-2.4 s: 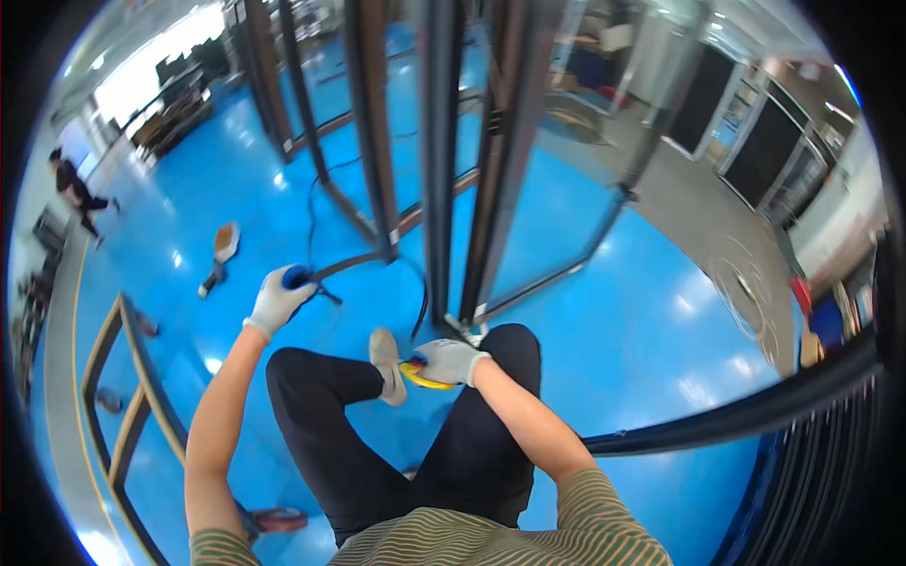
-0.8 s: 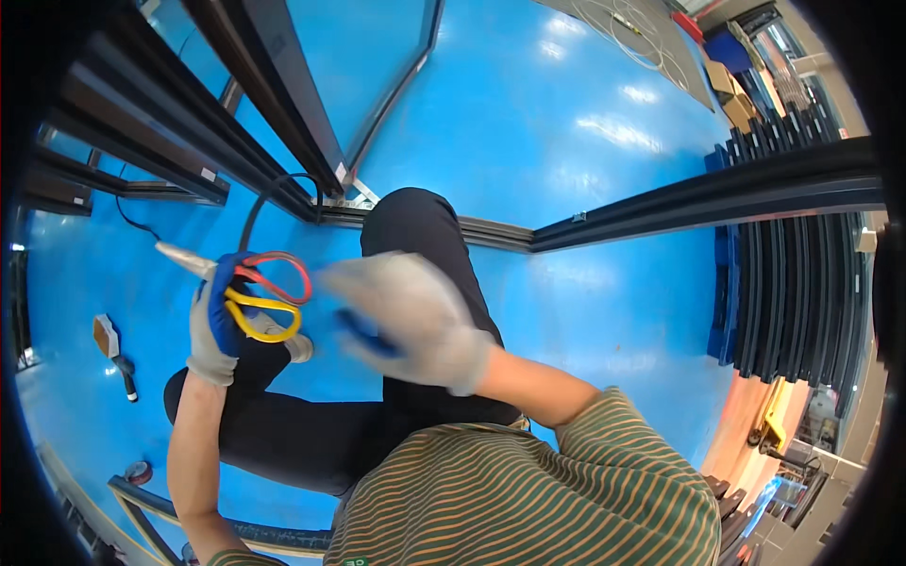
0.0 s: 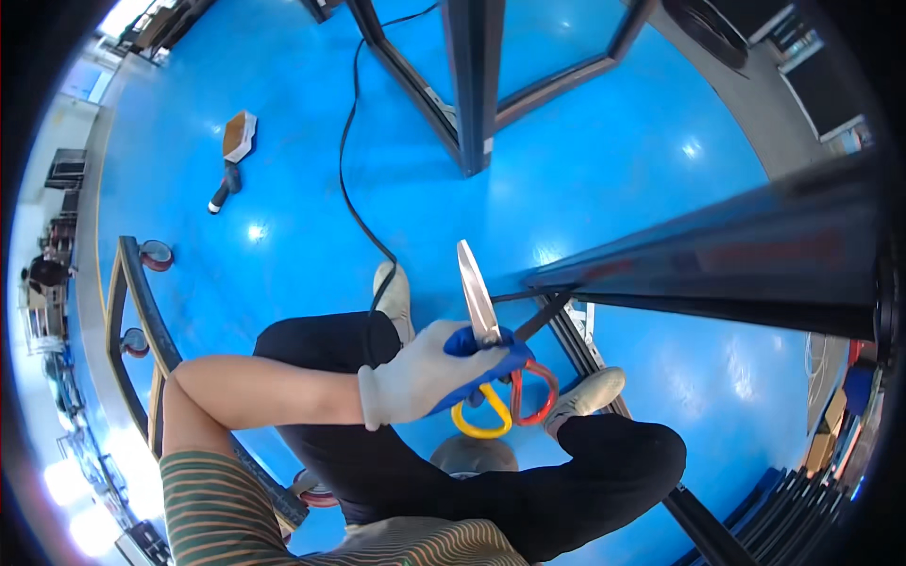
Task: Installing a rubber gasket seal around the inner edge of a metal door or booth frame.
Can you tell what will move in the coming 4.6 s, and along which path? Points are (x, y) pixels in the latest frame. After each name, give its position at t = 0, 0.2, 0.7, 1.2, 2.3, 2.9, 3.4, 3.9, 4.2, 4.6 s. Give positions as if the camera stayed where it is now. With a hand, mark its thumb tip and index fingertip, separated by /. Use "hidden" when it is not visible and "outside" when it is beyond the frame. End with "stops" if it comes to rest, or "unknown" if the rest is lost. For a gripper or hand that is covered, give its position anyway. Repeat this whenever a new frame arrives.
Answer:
scissors with yellow and red handles: (491, 354) (427, 263) (432, 185) (374, 130) (277, 88) (327, 54) (226, 90) (192, 80) (196, 66) (233, 44)
black rubber gasket strip: (379, 290) (363, 272) (522, 221) (278, 123) (370, 125) (294, 54) (281, 51) (269, 57) (249, 81) (248, 75)
small round gray stool: (474, 457) (474, 457) (474, 457) (391, 369) (359, 335) hidden hidden hidden hidden hidden
left hand: (513, 354)/(513, 364) (471, 281)/(468, 302) (492, 238)/(474, 235) (505, 186)/(484, 186) (335, 153)/(337, 148) (380, 119)/(388, 114) (314, 137)/(330, 130) (295, 96)/(312, 87) (297, 80)/(314, 71) (318, 78)/(331, 70)
right hand: outside (514, 556)/(513, 558) (404, 519)/(409, 530) (418, 530)/(422, 538) (486, 515)/(520, 516) unknown

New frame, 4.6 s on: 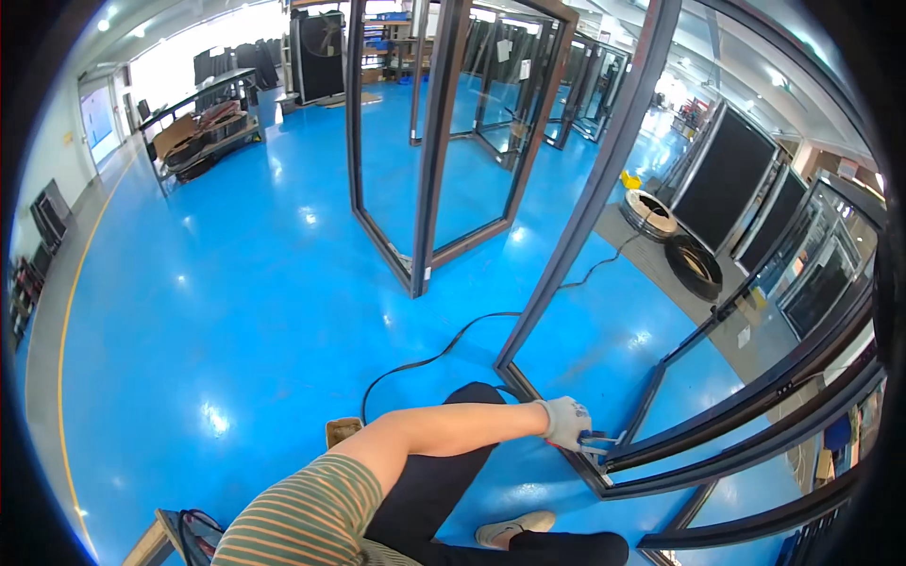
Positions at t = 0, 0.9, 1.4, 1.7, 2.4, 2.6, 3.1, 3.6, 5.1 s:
scissors with yellow and red handles: (592, 440) (622, 442) (623, 540) (545, 558) (524, 548) stops
black rubber gasket strip: (403, 368) (687, 425) (590, 357) (537, 310) (539, 272) (541, 277) (566, 279) (556, 350) (502, 451)
left hand: (566, 440)/(565, 426) (630, 436)/(625, 435) (569, 359)/(578, 343) (515, 296)/(521, 279) (513, 260)/(502, 253) (521, 265)/(508, 260) (525, 261)/(512, 257) (537, 367)/(528, 367) (513, 393)/(516, 384)
right hand: (523, 491)/(525, 487) (601, 448)/(654, 440) (612, 532)/(620, 527) (549, 516)/(562, 515) (655, 477)/(678, 484) (675, 477)/(685, 489) (695, 473)/(691, 483) (591, 402)/(572, 412) (542, 416)/(543, 410)

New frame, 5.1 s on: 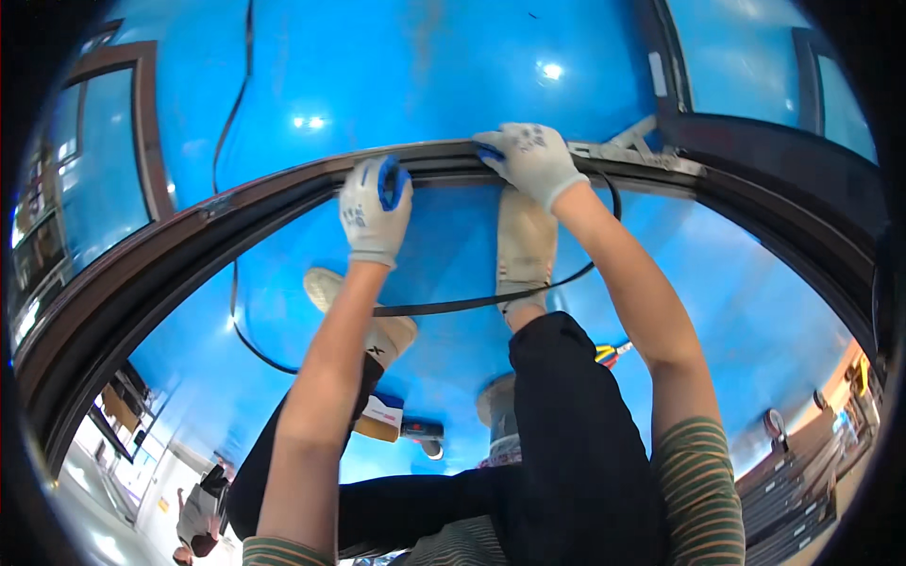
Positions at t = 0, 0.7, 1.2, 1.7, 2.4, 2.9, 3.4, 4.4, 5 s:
black rubber gasket strip: (481, 301) (493, 303) (512, 312) (526, 310) (512, 312) (487, 310) stops
left hand: (404, 179)/(391, 159) (437, 161)/(432, 140) (431, 152)/(427, 130) (432, 154)/(428, 133) (432, 158)/(429, 134) (440, 171)/(424, 134) (462, 189)/(427, 144) (465, 184)/(429, 141) (477, 192)/(434, 144)
right hand: (490, 151)/(482, 137) (508, 158)/(503, 136) (582, 321)/(586, 308) (564, 338)/(563, 323) (513, 144)/(512, 125) (469, 148)/(465, 140) (477, 153)/(470, 133) stops

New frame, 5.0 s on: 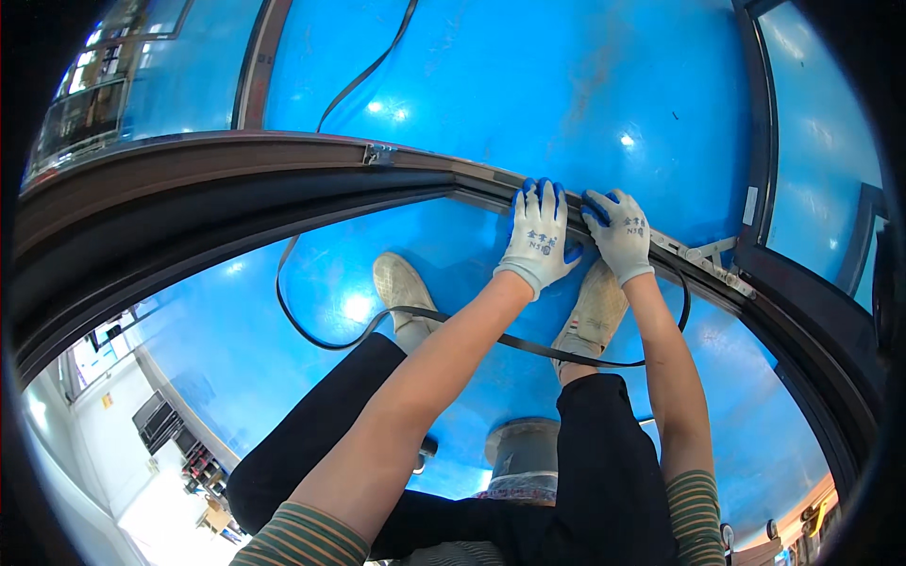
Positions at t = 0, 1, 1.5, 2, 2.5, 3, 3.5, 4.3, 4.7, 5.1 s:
black rubber gasket strip: (545, 352) (544, 354) (548, 354) (536, 351) (543, 354) (539, 357) (539, 358) (536, 358) (533, 358) (527, 355)
right hand: (589, 217)/(589, 196) (591, 217)/(592, 198) (608, 228)/(612, 207) (561, 202)/(561, 193) (584, 207)/(592, 199) (623, 224)/(625, 217) stops

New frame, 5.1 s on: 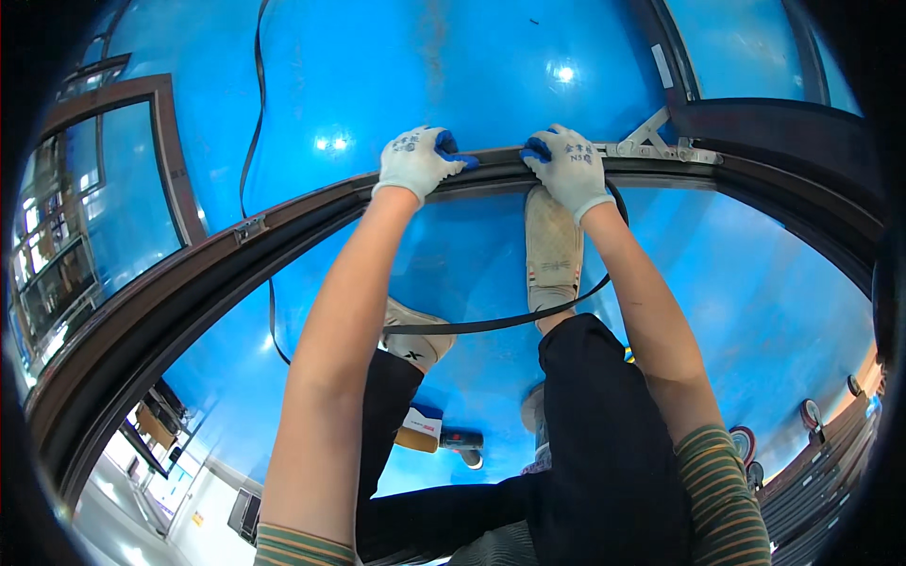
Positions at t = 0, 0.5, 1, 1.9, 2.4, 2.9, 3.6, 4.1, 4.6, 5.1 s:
scissors with yellow and red handles: (630, 355) (630, 355) (630, 355) (650, 349) (661, 329) (670, 317) (617, 232) (589, 221) (579, 219) (579, 220)
black rubber gasket strip: (503, 323) (504, 321) (514, 322) (559, 294) (573, 295) (570, 297) (547, 307) stops
left hand: (456, 158)/(436, 147) (473, 167)/(455, 151) (507, 159)/(496, 145) (481, 159)/(487, 146) (543, 159)/(543, 135) (548, 155)/(544, 131) (544, 147)/(542, 142) stops
right hand: (529, 151)/(535, 145) (529, 155)/(532, 142) (548, 161)/(551, 149) (638, 362)/(639, 362) (639, 327)/(657, 332) (649, 332)/(674, 323) (603, 261)/(599, 223) (572, 233)/(579, 225) (565, 231)/(575, 221) (564, 230)/(573, 218)

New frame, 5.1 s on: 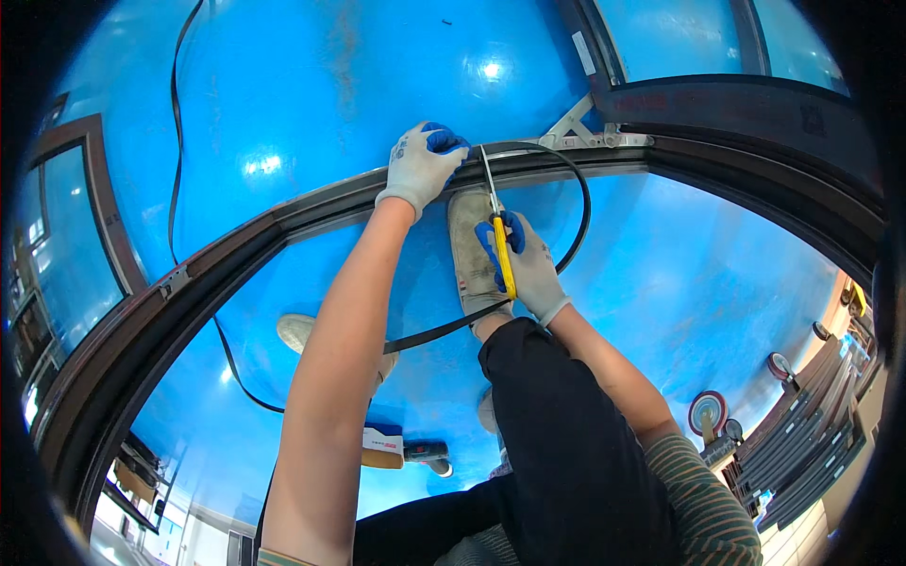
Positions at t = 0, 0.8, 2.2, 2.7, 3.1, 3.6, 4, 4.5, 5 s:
scissors with yellow and red handles: (498, 226) (501, 224) (605, 296) stops
black rubber gasket strip: (474, 317) (475, 316) (498, 298) stops
left hand: (461, 148)/(452, 152) (462, 151)/(455, 150) (459, 158)/(438, 157) (458, 155)/(428, 145) (462, 150)/(428, 152) (467, 150)/(430, 154) (466, 153)/(424, 145) (467, 151)/(430, 147) (447, 163)/(427, 157)
right hand: (486, 236)/(496, 222) (484, 236)/(497, 215) (585, 311)/(600, 293) (548, 313)/(558, 298) (532, 292)/(542, 278) (513, 285)/(523, 277) (513, 290)/(522, 285) stops

